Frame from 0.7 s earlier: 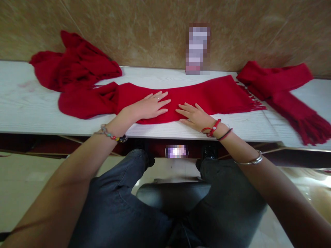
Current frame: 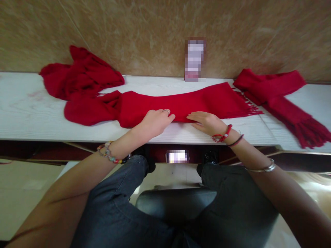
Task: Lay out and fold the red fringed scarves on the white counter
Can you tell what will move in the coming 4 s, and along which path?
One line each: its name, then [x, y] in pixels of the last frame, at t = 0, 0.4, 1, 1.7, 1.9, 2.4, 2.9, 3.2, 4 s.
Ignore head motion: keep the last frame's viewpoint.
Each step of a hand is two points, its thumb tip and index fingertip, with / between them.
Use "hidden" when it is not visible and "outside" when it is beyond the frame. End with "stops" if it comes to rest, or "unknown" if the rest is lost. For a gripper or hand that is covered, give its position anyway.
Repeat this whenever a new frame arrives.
left hand: [165, 120]/[171, 119] [166, 117]/[169, 118] [160, 123]/[162, 124] [156, 123]/[158, 125] [153, 122]/[157, 123] [153, 123]/[156, 125] [150, 126]/[155, 126] [142, 126]/[148, 124] [152, 124]/[154, 123]
right hand: [191, 124]/[185, 118] [185, 120]/[181, 122] [180, 122]/[176, 124] [173, 122]/[169, 122] [171, 121]/[170, 124] [171, 119]/[170, 122] [171, 122]/[166, 122] [172, 124]/[164, 123] [170, 121]/[169, 123]

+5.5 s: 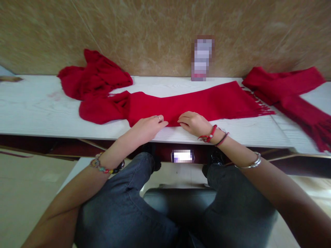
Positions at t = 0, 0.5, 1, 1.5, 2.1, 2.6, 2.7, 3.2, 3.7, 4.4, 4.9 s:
left hand: [159, 126]/[165, 124] [162, 126]/[166, 124] [162, 121]/[164, 118] [172, 127]/[173, 116] [170, 123]/[166, 113] [166, 118]/[166, 109] [166, 118]/[167, 110] [176, 117]/[177, 107] [170, 117]/[159, 109] [160, 117]/[155, 120] [174, 118]/[169, 109]
right hand: [180, 123]/[177, 125] [178, 124]/[176, 125] [176, 122]/[173, 113] [176, 123]/[173, 112] [184, 120]/[185, 109] [179, 118]/[176, 108] [186, 116]/[183, 107] [197, 114]/[197, 105] stops

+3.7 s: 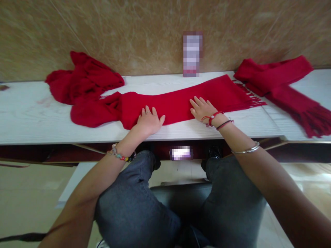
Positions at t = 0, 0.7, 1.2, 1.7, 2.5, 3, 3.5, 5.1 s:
left hand: [164, 115]/[153, 108] [154, 116]/[149, 120] [168, 116]/[162, 108] [164, 110]/[160, 104] [148, 107]/[143, 101] [114, 110]/[115, 103] [111, 105]/[109, 92] [100, 107]/[105, 96]
right hand: [192, 110]/[190, 101] [192, 110]/[190, 101] [192, 110]/[191, 100] [191, 110]/[190, 101] [178, 109]/[176, 101] stops

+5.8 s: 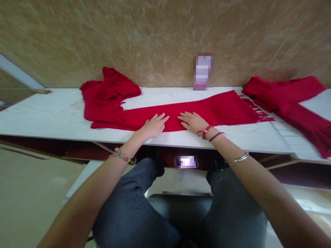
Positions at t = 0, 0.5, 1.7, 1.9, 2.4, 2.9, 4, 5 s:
left hand: [164, 124]/[168, 116] [163, 119]/[163, 118] [165, 117]/[156, 112] [161, 115]/[151, 111] [175, 117]/[172, 110] [164, 113]/[156, 107] [169, 114]/[166, 108] [177, 113]/[175, 107]
right hand: [182, 123]/[177, 118] [182, 123]/[178, 118] [183, 123]/[180, 116] [183, 123]/[180, 117] [183, 123]/[180, 116] [183, 122]/[180, 116] [174, 115]/[172, 108] [191, 110]/[191, 104]

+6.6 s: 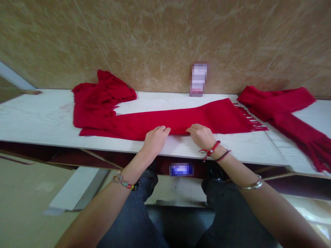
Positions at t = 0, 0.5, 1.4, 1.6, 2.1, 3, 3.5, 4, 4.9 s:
left hand: [163, 132]/[168, 131] [164, 130]/[169, 129] [165, 133]/[169, 135] [165, 134]/[170, 134] [167, 130]/[171, 131] [159, 137]/[175, 134] [166, 139]/[177, 136] [167, 129]/[165, 130] [168, 130]/[159, 124]
right hand: [191, 131]/[186, 132] [196, 130]/[190, 129] [201, 133]/[191, 129] [194, 135]/[186, 130] [189, 133]/[187, 134] [193, 134]/[188, 138] [195, 136]/[183, 136] [193, 136]/[184, 136] [185, 128]/[181, 123]

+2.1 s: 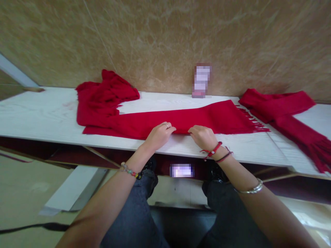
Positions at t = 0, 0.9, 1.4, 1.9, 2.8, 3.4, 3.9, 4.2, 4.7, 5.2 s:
left hand: [171, 130]/[174, 131] [162, 136]/[177, 134] [169, 139]/[180, 136] [170, 129]/[168, 129] [171, 129]/[162, 124] [174, 131]/[169, 122] [172, 121]/[169, 113] unknown
right hand: [192, 133]/[189, 134] [196, 134]/[190, 138] [198, 136]/[186, 136] [196, 136]/[187, 136] [188, 128]/[184, 124] [182, 125]/[178, 120] [178, 127]/[175, 119] [179, 123]/[177, 116] [180, 121]/[181, 114] [186, 137]/[180, 131]

